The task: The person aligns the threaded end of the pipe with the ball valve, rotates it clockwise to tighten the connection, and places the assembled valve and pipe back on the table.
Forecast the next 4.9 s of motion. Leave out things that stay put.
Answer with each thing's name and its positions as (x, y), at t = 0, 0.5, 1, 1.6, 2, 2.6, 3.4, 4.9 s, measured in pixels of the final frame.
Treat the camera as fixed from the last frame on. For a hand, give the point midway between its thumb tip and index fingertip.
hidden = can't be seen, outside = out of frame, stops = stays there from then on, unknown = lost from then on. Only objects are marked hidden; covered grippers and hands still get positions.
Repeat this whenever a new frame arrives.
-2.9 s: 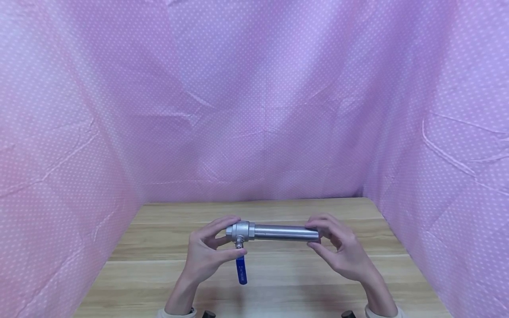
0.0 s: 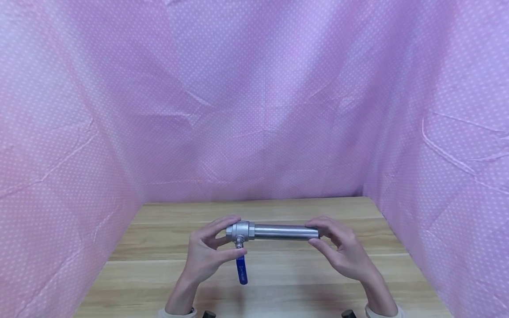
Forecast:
steel ball valve with blue handle: (240, 233) (240, 233) (241, 233) (241, 234) (242, 234) (242, 234) (246, 236) (249, 253)
threaded steel pipe: (287, 232) (287, 232) (288, 233) (288, 233) (288, 234) (286, 233) (283, 233) (280, 250)
left hand: (239, 239) (239, 239) (239, 239) (239, 239) (240, 241) (241, 241) (245, 241) (249, 257)
right hand: (308, 237) (309, 237) (308, 239) (307, 238) (307, 240) (303, 237) (298, 239) (294, 253)

